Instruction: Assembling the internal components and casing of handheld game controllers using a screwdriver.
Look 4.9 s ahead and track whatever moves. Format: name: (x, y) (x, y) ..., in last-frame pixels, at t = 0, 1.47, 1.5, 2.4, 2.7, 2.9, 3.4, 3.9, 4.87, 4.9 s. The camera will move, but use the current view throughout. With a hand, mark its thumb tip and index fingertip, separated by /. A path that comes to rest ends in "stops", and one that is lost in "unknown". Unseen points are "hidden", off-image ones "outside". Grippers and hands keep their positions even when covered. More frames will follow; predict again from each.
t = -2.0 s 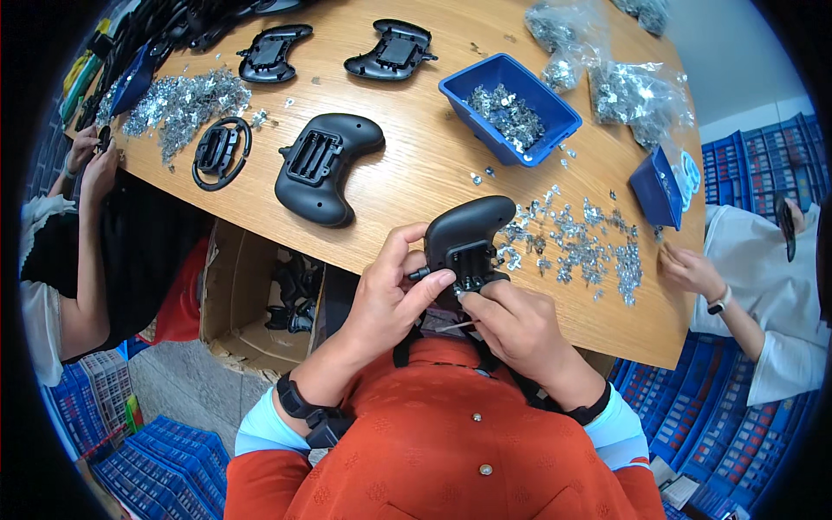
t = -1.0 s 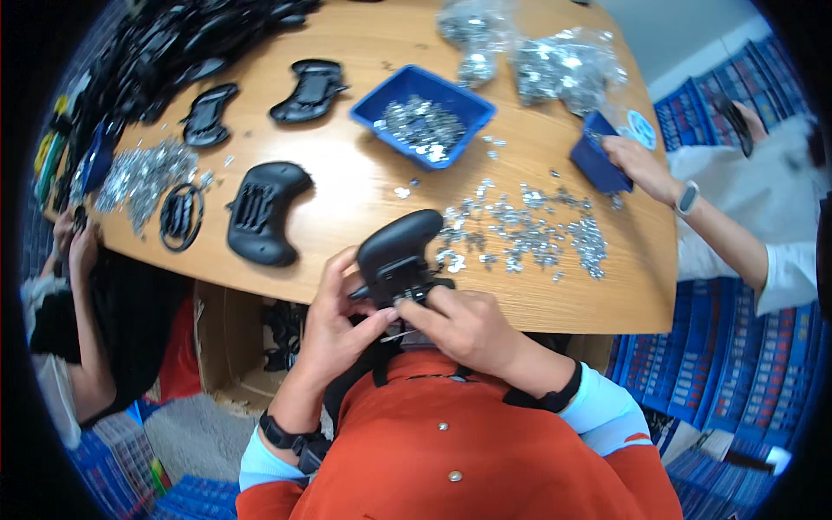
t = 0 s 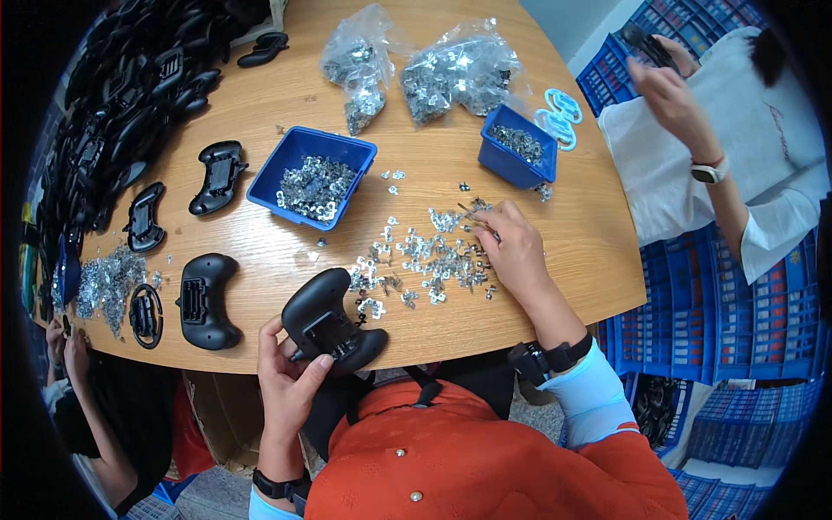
black controller back shell: (328, 326) (319, 329) (319, 330) (338, 370) (340, 371) (345, 370) (345, 378) (345, 390) (314, 381) (312, 378)
small thin screwdriver: (472, 216) (348, 378) (347, 379) (338, 358) (343, 357) (368, 341) (382, 308) (391, 342) (330, 354) (328, 352)
left hand: (329, 355)/(292, 314) (332, 359)/(332, 356) (333, 359)/(332, 356) (357, 382)/(321, 315) (359, 383)/(322, 313) (352, 383)/(320, 312) (344, 368)/(321, 316) (342, 368)/(330, 331) (306, 355)/(339, 364) (305, 354)/(337, 360)
right hand: (479, 228)/(480, 217) (344, 366)/(339, 357) (345, 367)/(339, 357) (366, 352)/(367, 346) (371, 351)/(373, 347) (375, 349)/(373, 333) (369, 338)/(369, 313) (368, 360)/(364, 327) (334, 357)/(334, 316) (333, 353)/(332, 313)

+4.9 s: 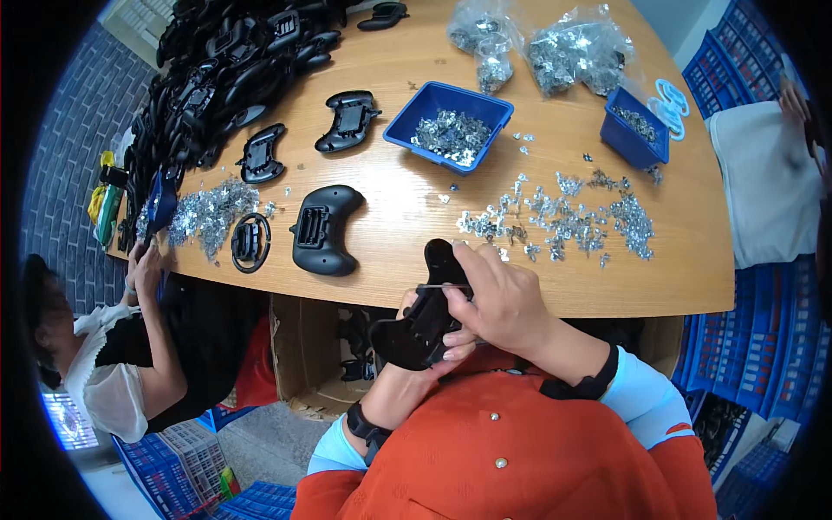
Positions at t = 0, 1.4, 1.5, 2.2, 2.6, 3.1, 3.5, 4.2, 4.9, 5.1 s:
black controller back shell: (424, 312) (323, 225) stops
black controller back shell: (347, 121) (347, 121) (347, 121) (290, 80) (328, 214) (422, 305) (427, 289) (455, 306) (460, 309) (462, 309)
small thin screwdriver: (449, 286) (559, 284) (560, 292) (555, 291) (509, 249) (477, 276) (514, 314) (491, 292) (494, 281) (496, 282)
small metal battery contact: hidden hidden hidden hidden hidden hidden (509, 286) (472, 279) stops
left hand: (419, 290)/(453, 299) (322, 191)/(305, 170) (327, 161)/(305, 142) (279, 75)/(286, 65) (289, 211)/(317, 181) (407, 303)/(414, 273) (408, 287)/(417, 259) (434, 295)/(448, 269) (442, 295)/(459, 271) (444, 293)/(459, 270)
right hand: (452, 289)/(462, 248) (565, 280)/(565, 264) (565, 286)/(565, 270) (557, 282)/(558, 268) (519, 253)/(520, 243) (490, 278)/(492, 269) (525, 302)/(523, 293) (482, 291)/(481, 280) stops

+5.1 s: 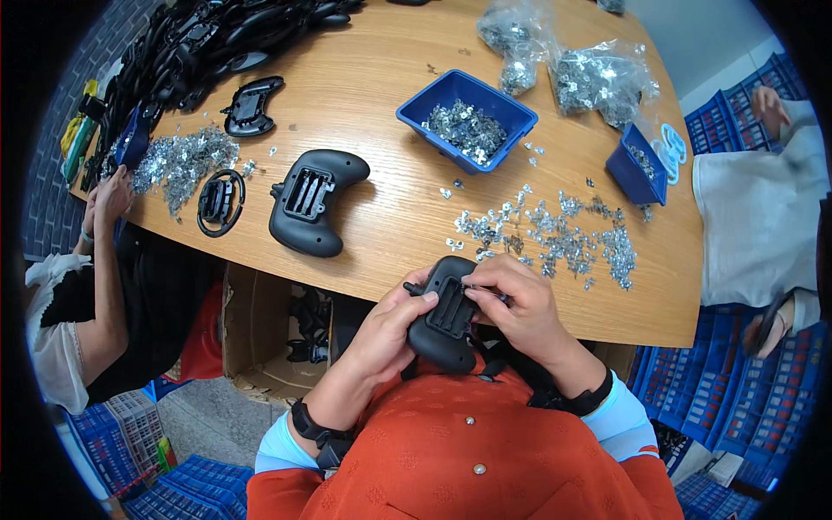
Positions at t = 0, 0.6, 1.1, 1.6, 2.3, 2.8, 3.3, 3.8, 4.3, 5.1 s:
black controller back shell: (447, 312) (452, 307) (454, 301) (463, 304) (449, 274) (440, 266) (444, 267) stops
small thin screwdriver: (489, 290) (485, 288) (487, 281) (489, 277) (499, 269) (492, 289) (473, 311) (457, 310) (454, 310) (503, 287)
small metal battery contact: hidden hidden hidden hidden (478, 292) (463, 295) (457, 303) (453, 302) hidden hidden
left hand: (434, 293)/(448, 271) (437, 291)/(450, 268) (439, 294)/(447, 266) (445, 305)/(439, 268) (431, 291)/(424, 256) (429, 287)/(417, 253) (431, 289)/(418, 254) (432, 288)/(421, 253) (435, 290)/(424, 252) (431, 283)/(419, 245)
right hand: (475, 294)/(474, 282) (478, 287)/(483, 287) (475, 288)/(481, 287) (480, 286)/(489, 283) (479, 289)/(484, 285) (471, 303)/(464, 285) (464, 312)/(468, 293) (465, 309)/(466, 293) (465, 312)/(467, 297) (496, 288)/(498, 275)

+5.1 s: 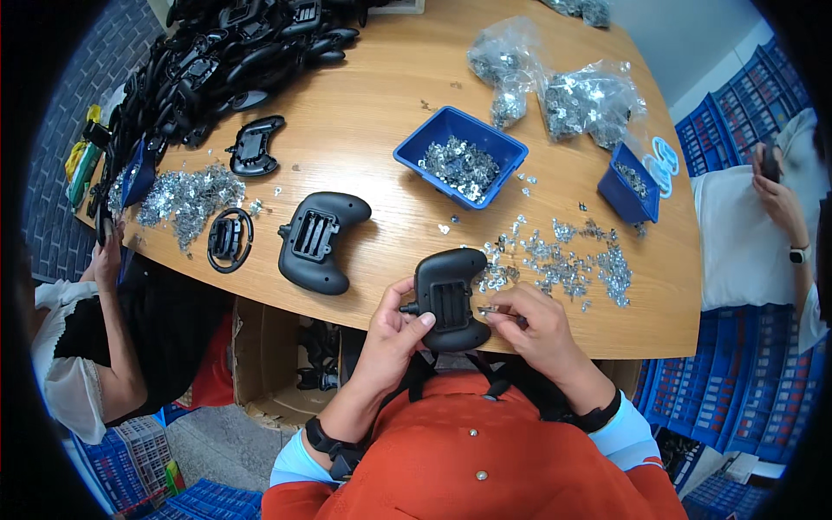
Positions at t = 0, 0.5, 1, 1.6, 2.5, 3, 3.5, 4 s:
small thin screwdriver: (502, 315) (492, 302) (451, 315) (477, 284) (436, 283) (462, 281) (490, 279) (466, 293)
small metal battery contact: (485, 309) (472, 306) (439, 317) hidden hidden hidden hidden hidden
left hand: (434, 314)/(421, 279) (432, 313)/(417, 269) (445, 320)/(442, 308) (439, 313)/(428, 279) (443, 317)/(424, 271) stops
right hand: (495, 316)/(497, 304) (483, 309)/(478, 296) (454, 315)/(441, 301) (470, 291)/(474, 285) (461, 288)/(461, 283) (456, 278)/(459, 269) (465, 285)/(472, 259) (467, 299)/(471, 296)

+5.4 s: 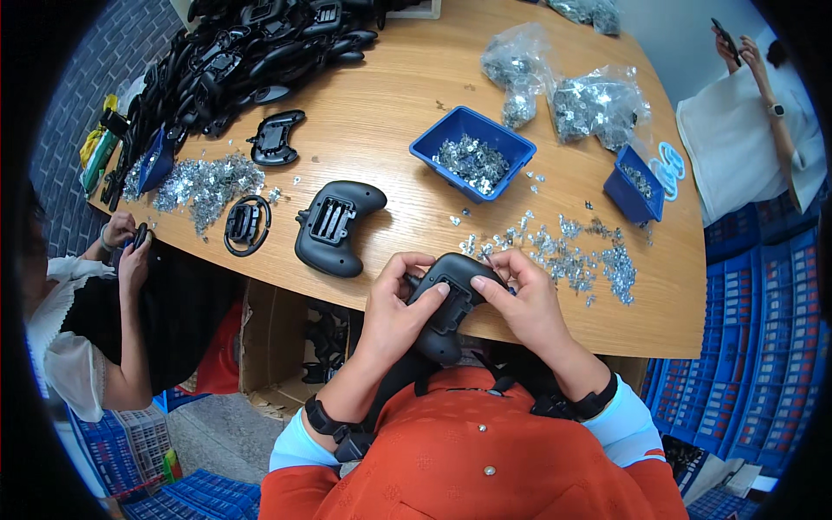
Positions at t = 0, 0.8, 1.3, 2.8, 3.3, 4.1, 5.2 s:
small thin screwdriver: (499, 274) (497, 281) (495, 282) (500, 275) (459, 292) (502, 262) (465, 303)
left hand: (442, 289)/(433, 260) (441, 300)/(431, 262) (437, 291)/(433, 265) (442, 298)/(438, 260) (452, 305)/(436, 256) (448, 297)/(437, 254) (454, 291)/(440, 249)
right hand: (476, 283)/(488, 268) (474, 286)/(490, 273) (473, 287)/(490, 275) (481, 276)/(496, 261) (464, 294)/(468, 285) (488, 275)/(490, 270) (479, 299)/(474, 283)

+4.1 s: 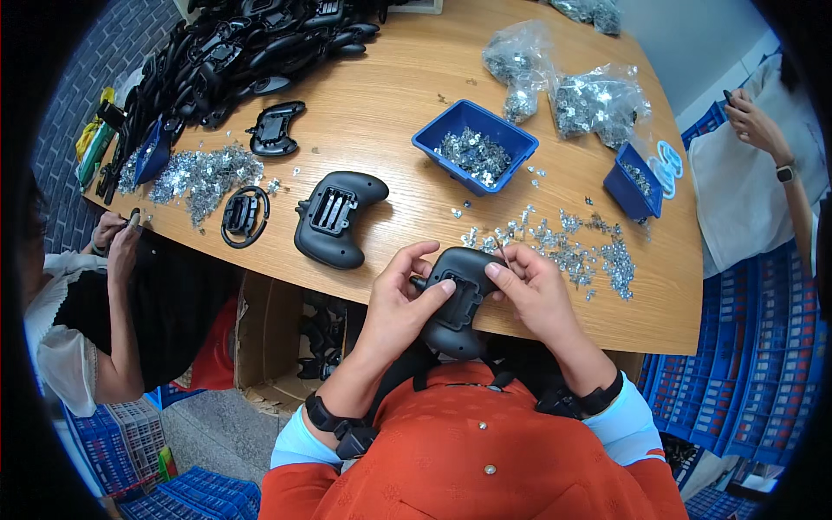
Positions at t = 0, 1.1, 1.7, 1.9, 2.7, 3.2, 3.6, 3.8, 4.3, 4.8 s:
black controller back shell: (458, 300) (455, 298) (453, 304) (453, 305) (457, 305) (447, 306) (403, 296) (413, 303) (411, 310) (453, 275)
small thin screwdriver: (503, 255) (467, 296) (499, 269) (499, 275) (520, 270) (501, 269) (458, 276) (462, 280) (505, 286) (587, 244)
left hand: (449, 290)/(439, 246) (455, 284)/(442, 241) (445, 283)/(441, 248) (445, 286)/(437, 251) (442, 291)/(443, 254) (436, 283)/(440, 257) (400, 268)/(439, 260) (407, 273)/(440, 277) (407, 280)/(433, 269) (444, 287)/(419, 243)
right hand: (490, 267)/(491, 263) (481, 291)/(476, 275) (480, 275)/(486, 266) (479, 278)/(487, 267) (491, 278)/(481, 275) (479, 290)/(467, 286) (453, 290)/(467, 240) (453, 288)/(466, 241) (505, 287)/(512, 261) (587, 254)/(590, 250)

